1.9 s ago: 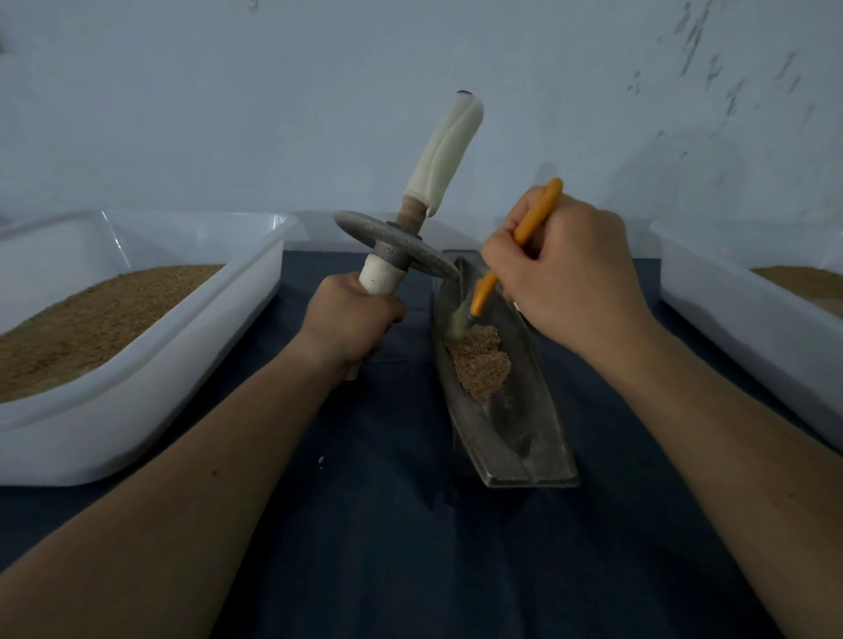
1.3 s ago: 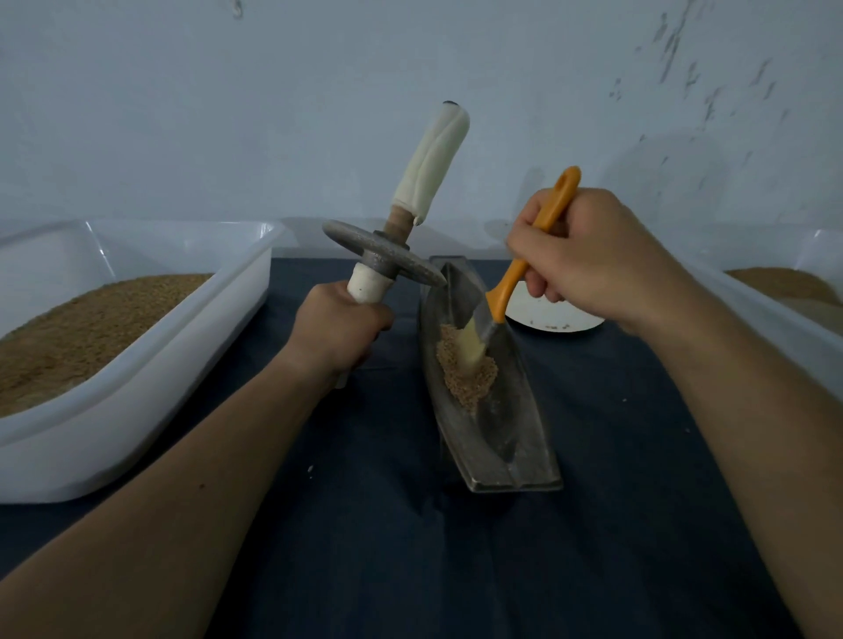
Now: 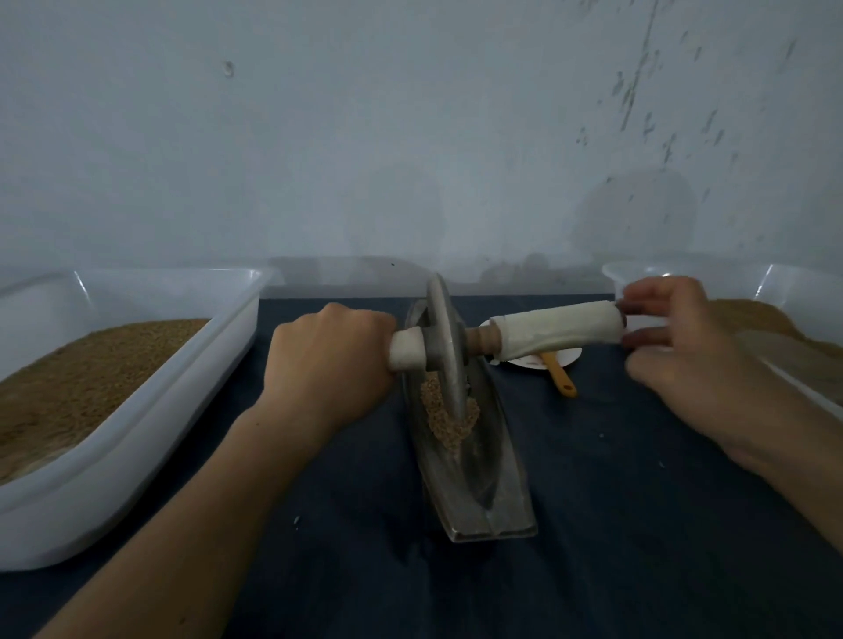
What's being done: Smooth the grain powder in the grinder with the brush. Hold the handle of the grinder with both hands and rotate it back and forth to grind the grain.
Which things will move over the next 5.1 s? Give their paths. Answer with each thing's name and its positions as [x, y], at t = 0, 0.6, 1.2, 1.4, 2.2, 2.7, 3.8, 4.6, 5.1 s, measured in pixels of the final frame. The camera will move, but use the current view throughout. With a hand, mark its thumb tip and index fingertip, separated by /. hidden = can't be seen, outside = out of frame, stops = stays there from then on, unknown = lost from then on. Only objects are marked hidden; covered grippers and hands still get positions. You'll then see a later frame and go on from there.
metal grinding wheel with wrapped handles: [448, 345] [457, 375] [459, 382] [457, 374] [445, 343] [443, 343] [445, 361] [447, 360] [451, 347]
left hand: [380, 355]/[374, 356] [392, 376]/[387, 370] [390, 397]/[392, 379] [385, 385]/[388, 369] [387, 357]/[384, 349] [387, 349]/[386, 343] [385, 373]/[379, 367] [380, 373]/[378, 365] [387, 346]/[387, 339]
right hand: [615, 367]/[620, 282] [503, 388]/[521, 371] [515, 398]/[544, 378] [506, 387]/[530, 373] [482, 351]/[503, 349] [486, 351]/[507, 350] [502, 362]/[514, 358] [507, 373]/[521, 367] [500, 360]/[506, 358]

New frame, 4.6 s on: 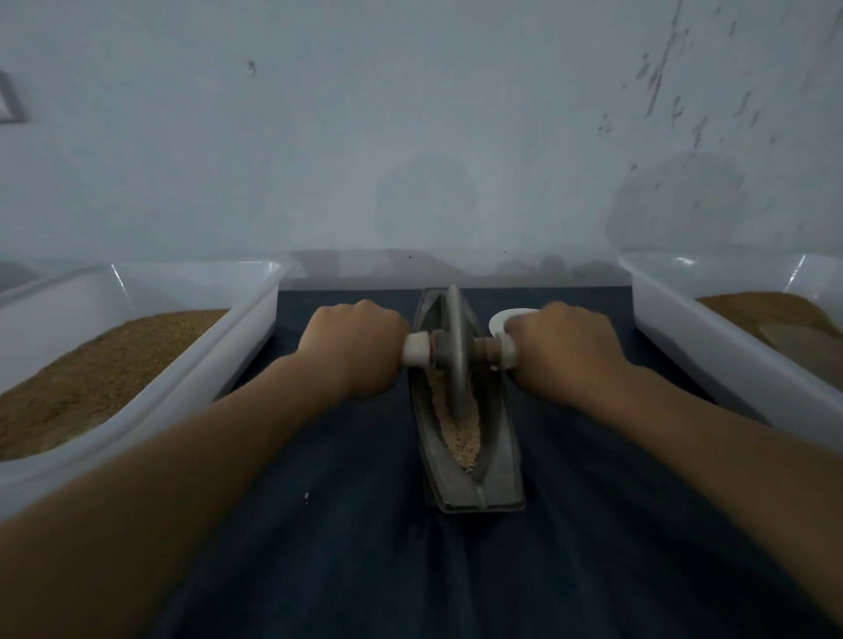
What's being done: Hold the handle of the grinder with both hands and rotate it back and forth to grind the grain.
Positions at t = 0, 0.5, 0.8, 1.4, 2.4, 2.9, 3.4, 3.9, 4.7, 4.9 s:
metal grinding wheel with wrapped handles: [456, 350] [460, 338] [457, 352] [457, 338] [464, 374] [463, 375] [464, 364] [461, 360] [456, 349] [462, 332]
left hand: [390, 362]/[388, 354] [397, 336]/[398, 329] [390, 346]/[391, 340] [394, 331]/[395, 324] [386, 371]/[375, 362] [376, 383]/[369, 368] [379, 365]/[378, 350] [383, 367]/[381, 352] [387, 355]/[378, 349] [398, 327]/[391, 320]
right hand: [515, 364]/[529, 358] [509, 351]/[515, 349] [511, 356]/[526, 350] [501, 348]/[514, 343] [528, 376]/[544, 363] [538, 389]/[554, 358] [529, 377]/[552, 362] [526, 374]/[538, 365] [513, 354]/[526, 350] [509, 344]/[515, 345]

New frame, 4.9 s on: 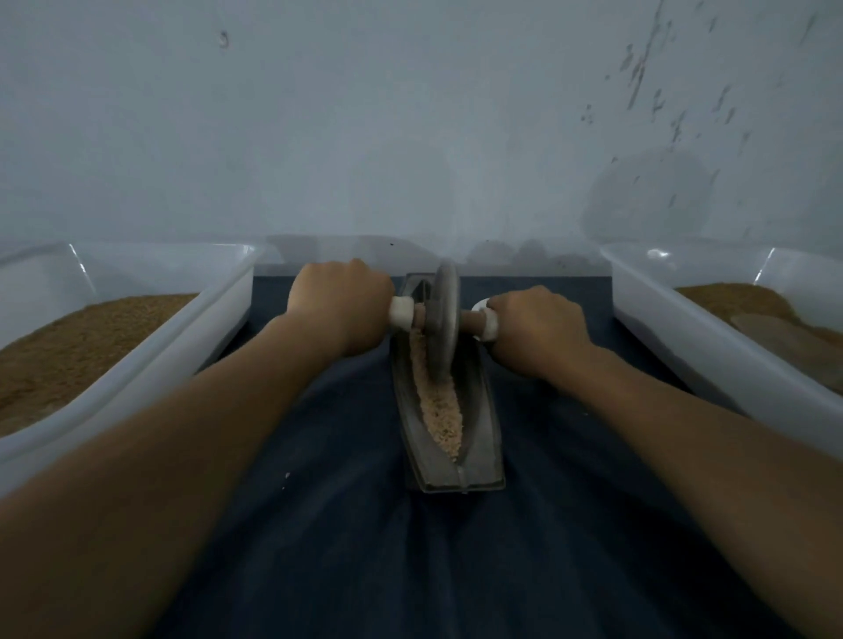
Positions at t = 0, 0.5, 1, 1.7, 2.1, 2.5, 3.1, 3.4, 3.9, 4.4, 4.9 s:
metal grinding wheel with wrapped handles: [444, 319] [427, 307] [426, 315] [443, 324] [430, 316] [452, 358] [445, 347] [440, 337] [434, 317] [444, 313] [439, 306]
left hand: [379, 314]/[371, 306] [370, 313]/[363, 314] [365, 322]/[359, 324] [371, 325]/[365, 321] [364, 321]/[360, 322] [353, 351]/[348, 347] [360, 341]/[356, 335] [371, 331]/[364, 327] [373, 325]/[368, 320] [380, 299]/[382, 297] [380, 298]/[382, 296]
right hand: [491, 331]/[496, 332] [478, 314]/[488, 312] [477, 313]/[487, 311] [493, 340]/[505, 337] [481, 321]/[491, 316] [503, 357]/[522, 354] [498, 346]/[512, 341] [497, 348]/[503, 340] [487, 329]/[493, 326] [484, 328]/[490, 328] [478, 320]/[487, 321]

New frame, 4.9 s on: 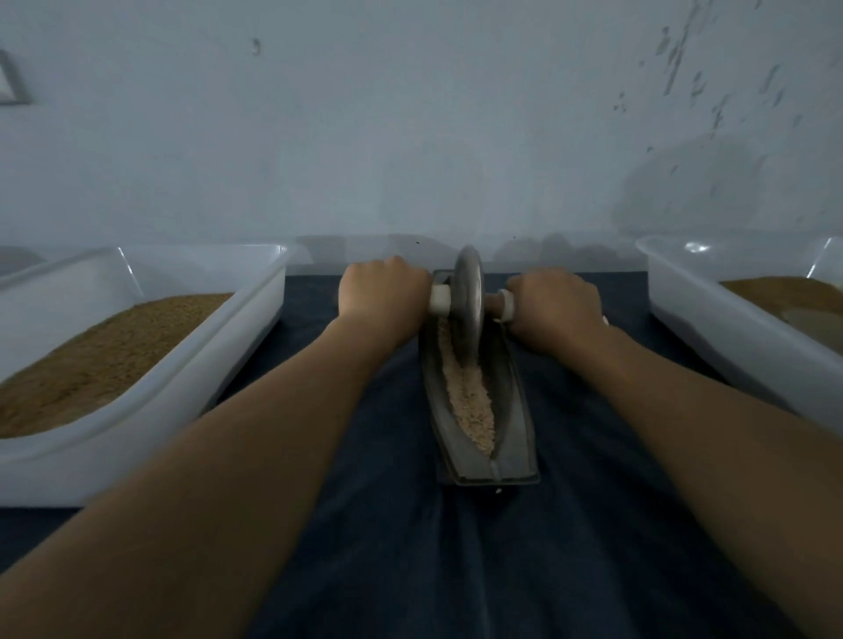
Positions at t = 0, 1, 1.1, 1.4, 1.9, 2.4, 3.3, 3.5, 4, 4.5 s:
metal grinding wheel with wrapped handles: [468, 303] [465, 332] [454, 304] [476, 361] [478, 360] [465, 346] [464, 316] [471, 347] [460, 319] [461, 317]
left hand: [409, 295]/[410, 293] [396, 332]/[392, 327] [400, 311]/[401, 310] [384, 370]/[385, 354] [387, 370]/[390, 355] [396, 356]/[392, 348] [397, 315]/[400, 314] [399, 350]/[399, 342] [399, 330]/[401, 325] [401, 324]/[398, 319]
right hand: [507, 316]/[516, 318] [524, 333]/[534, 324] [506, 309]/[517, 304] [555, 370]/[573, 348] [558, 369]/[575, 346] [544, 354]/[555, 339] [519, 325]/[527, 320] [545, 351]/[558, 341] [524, 329]/[533, 324] [524, 323]/[530, 317]

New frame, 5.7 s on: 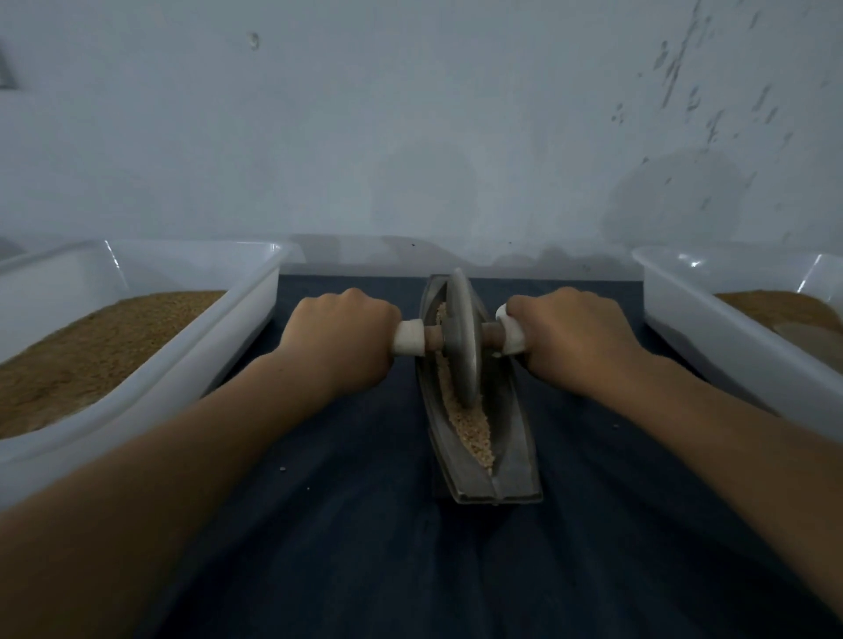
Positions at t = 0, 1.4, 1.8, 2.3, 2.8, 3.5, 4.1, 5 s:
metal grinding wheel with wrapped handles: [462, 337] [462, 367] [463, 322] [458, 316] [464, 335] [459, 324] [458, 319] [468, 347]
left hand: [384, 341]/[383, 334] [375, 377]/[370, 368] [390, 318]/[387, 317] [390, 316]/[388, 317] [386, 336]/[384, 335] [392, 326]/[389, 325] [394, 328]/[392, 326] [385, 348]/[381, 343]
right hand: [519, 343]/[521, 330] [559, 374]/[569, 360] [517, 331]/[528, 327] [519, 323]/[523, 317] [526, 341]/[539, 337] [521, 332]/[528, 328] [519, 329]/[527, 325] [538, 357]/[554, 346]

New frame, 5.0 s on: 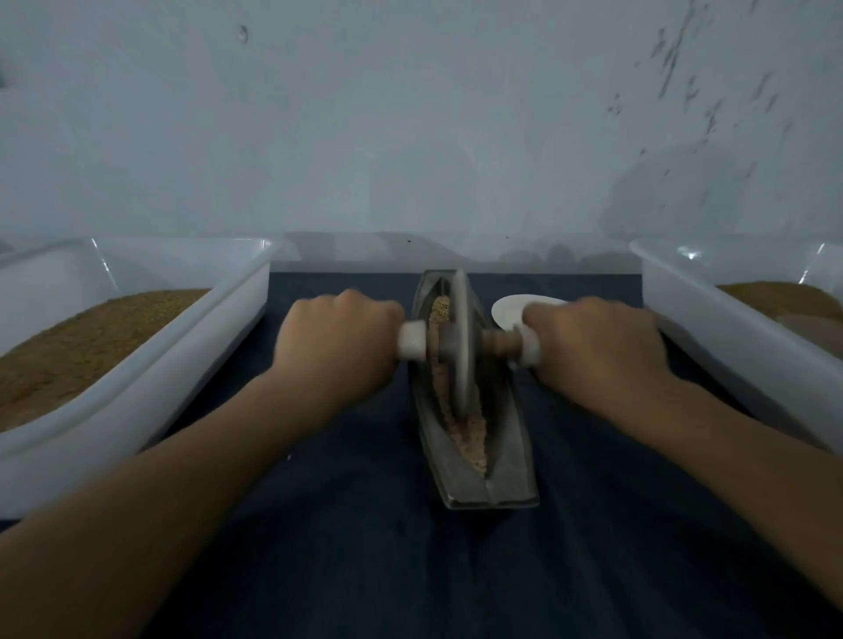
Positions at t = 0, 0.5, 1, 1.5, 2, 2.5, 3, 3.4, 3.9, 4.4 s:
metal grinding wheel with wrapped handles: [461, 343] [463, 358] [470, 360] [466, 358] [463, 347] [446, 309] [450, 302] [453, 338] [451, 348] [450, 352]
left hand: [377, 345]/[372, 339] [371, 359]/[368, 348] [371, 368]/[373, 344] [368, 359]/[369, 347] [381, 350]/[377, 339] [386, 319]/[379, 316] [389, 299]/[389, 300] [384, 339]/[381, 335] [372, 356]/[373, 339] [376, 365]/[374, 344]
right hand: [533, 352]/[549, 340] [544, 361]/[558, 344] [547, 378]/[572, 356] [548, 376]/[568, 354] [538, 363]/[551, 348] [509, 316]/[516, 314] [498, 301]/[507, 299] [520, 346]/[536, 332] [536, 355]/[543, 341] [544, 355]/[550, 341]

